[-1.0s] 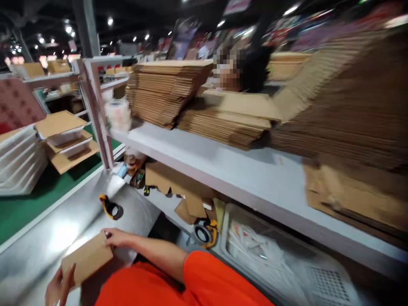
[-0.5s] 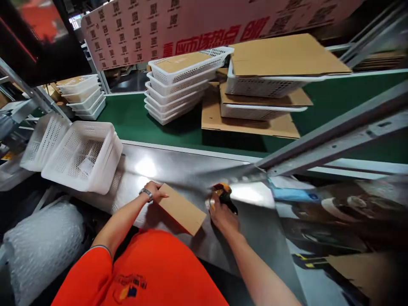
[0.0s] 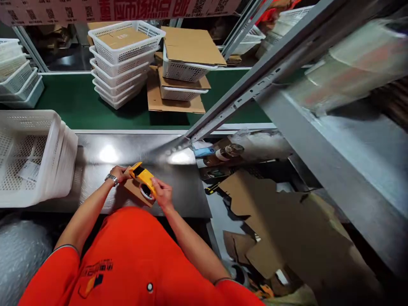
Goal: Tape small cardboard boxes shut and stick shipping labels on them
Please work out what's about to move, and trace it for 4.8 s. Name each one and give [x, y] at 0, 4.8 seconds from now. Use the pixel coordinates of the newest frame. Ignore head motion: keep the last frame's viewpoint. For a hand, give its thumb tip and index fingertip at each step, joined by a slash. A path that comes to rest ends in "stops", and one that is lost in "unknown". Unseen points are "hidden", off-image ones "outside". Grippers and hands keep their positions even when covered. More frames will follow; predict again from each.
small cardboard box: [136, 192] [145, 171]
yellow and black tape dispenser: [144, 180] [175, 173]
right hand: [149, 180]/[146, 181] [139, 173]/[147, 159]

